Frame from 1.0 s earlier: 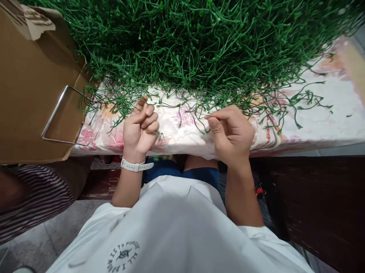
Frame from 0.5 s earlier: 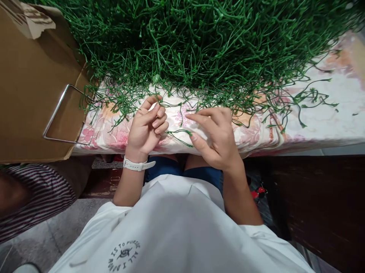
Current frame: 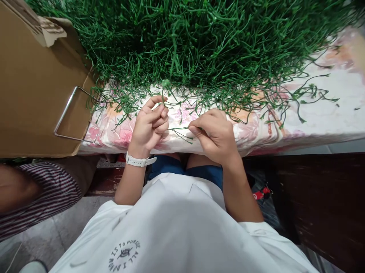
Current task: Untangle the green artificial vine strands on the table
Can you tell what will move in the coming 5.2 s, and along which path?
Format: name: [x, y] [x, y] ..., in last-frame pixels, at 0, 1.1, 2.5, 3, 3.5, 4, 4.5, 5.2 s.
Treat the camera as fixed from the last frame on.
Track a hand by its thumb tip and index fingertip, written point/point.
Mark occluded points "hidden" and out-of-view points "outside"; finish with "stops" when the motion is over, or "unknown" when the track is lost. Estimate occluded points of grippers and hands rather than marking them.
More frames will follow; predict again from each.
green plastic vine sprig: [179, 133] [199, 114] [183, 108] [218, 117] hidden hidden hidden hidden
left hand: [167, 105]/[164, 101] [196, 116]/[177, 100] [172, 122]/[159, 92] [201, 136]/[223, 119] [179, 133]/[185, 122] [206, 113]/[202, 102] [119, 110]/[120, 113] [110, 112]/[102, 100]
right hand: [188, 128]/[188, 133] [219, 115]/[211, 111] [209, 115]/[205, 112] [216, 123]/[246, 93] unknown

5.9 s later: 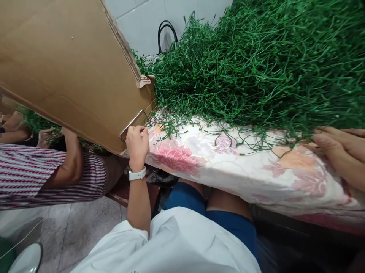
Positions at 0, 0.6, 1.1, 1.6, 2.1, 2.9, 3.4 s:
green plastic vine sprig: [155, 124] [143, 96] [179, 125] [230, 150] [263, 140] [283, 141] [263, 147]
left hand: [146, 129]/[147, 131] [128, 103]/[131, 108] [163, 93]/[162, 100] [236, 147]/[236, 133] [229, 150]/[231, 137] [179, 114]/[183, 120] [242, 152]/[256, 136]

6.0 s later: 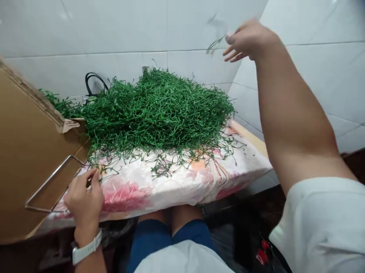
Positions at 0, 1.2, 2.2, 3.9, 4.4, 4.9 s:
green plastic vine sprig: [104, 168] [123, 190] [161, 170] hidden hidden hidden
left hand: [96, 174]/[95, 171] [131, 210]/[133, 225] [158, 167]/[154, 166] [159, 167]/[161, 161] [146, 168]/[148, 169] [145, 168]/[137, 182]

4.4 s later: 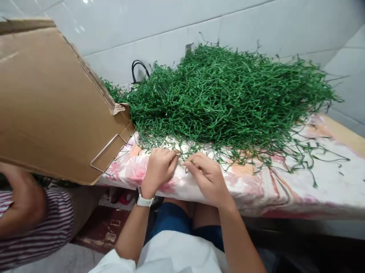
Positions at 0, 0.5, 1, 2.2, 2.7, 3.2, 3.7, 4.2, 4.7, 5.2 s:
tangled green plastic vine sprigs: [182, 155] [183, 155] [181, 156] [174, 157] [177, 156] [178, 161] [179, 160] [176, 159] [170, 154] [177, 160]
left hand: [176, 157]/[178, 157] [175, 157]/[166, 168] [173, 155]/[173, 161] [164, 149]/[165, 156] [172, 154]/[173, 160] [169, 156]/[172, 162] [163, 157]/[171, 160] [154, 155]/[162, 156] [161, 149]/[163, 156] [174, 158]/[177, 156]
right hand: [186, 163]/[190, 176] [198, 158]/[199, 167] [235, 149]/[228, 142] [192, 170]/[197, 186] [208, 153]/[210, 145] [185, 171]/[188, 179] [189, 166]/[195, 179] [192, 169]/[206, 187] [211, 147]/[213, 145] [177, 166]/[181, 169]

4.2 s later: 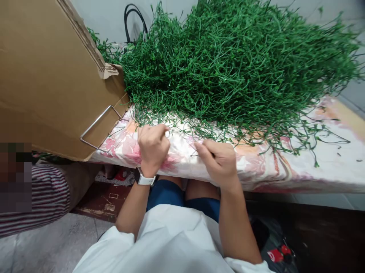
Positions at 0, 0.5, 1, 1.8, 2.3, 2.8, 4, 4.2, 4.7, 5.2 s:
tangled green plastic vine sprigs: [181, 135] [174, 129] [183, 136] [180, 142] [179, 134] [183, 130] [176, 135] [189, 134] [186, 136] [182, 141]
left hand: [156, 131]/[165, 131] [165, 123]/[165, 132] [180, 134]/[182, 132] [174, 139]/[175, 147] [166, 127]/[165, 136] [174, 128]/[173, 130] [183, 148]/[178, 125] [184, 138]/[182, 127] [183, 137]/[181, 135] [175, 132]/[178, 137]
right hand: [202, 145]/[213, 164] [224, 122]/[225, 120] [183, 142]/[186, 146] [179, 152]/[188, 161] [197, 149]/[198, 152] [225, 126]/[227, 123] [188, 142]/[184, 142] [204, 132]/[204, 136] [194, 136]/[192, 136] [187, 142]/[187, 148]

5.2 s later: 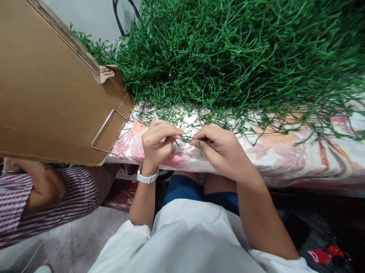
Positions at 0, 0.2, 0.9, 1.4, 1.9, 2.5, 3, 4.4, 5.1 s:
tangled green plastic vine sprigs: [188, 140] [186, 140] [185, 139] [183, 135] [188, 140] [188, 143] [168, 131] [185, 142] [163, 142]
left hand: [178, 130]/[182, 136] [170, 130]/[179, 136] [165, 130]/[177, 133] [165, 129]/[177, 129] [173, 129]/[182, 134] [168, 135]/[181, 137] [163, 120]/[163, 124] [192, 134]/[182, 138] [175, 125]/[165, 131]
right hand: [194, 140]/[193, 147] [194, 143]/[194, 149] [198, 141]/[201, 149] [203, 143]/[197, 147] [206, 145]/[201, 152] [210, 147]/[206, 156] [222, 133]/[220, 138] [202, 142]/[203, 153] [232, 137]/[226, 151]

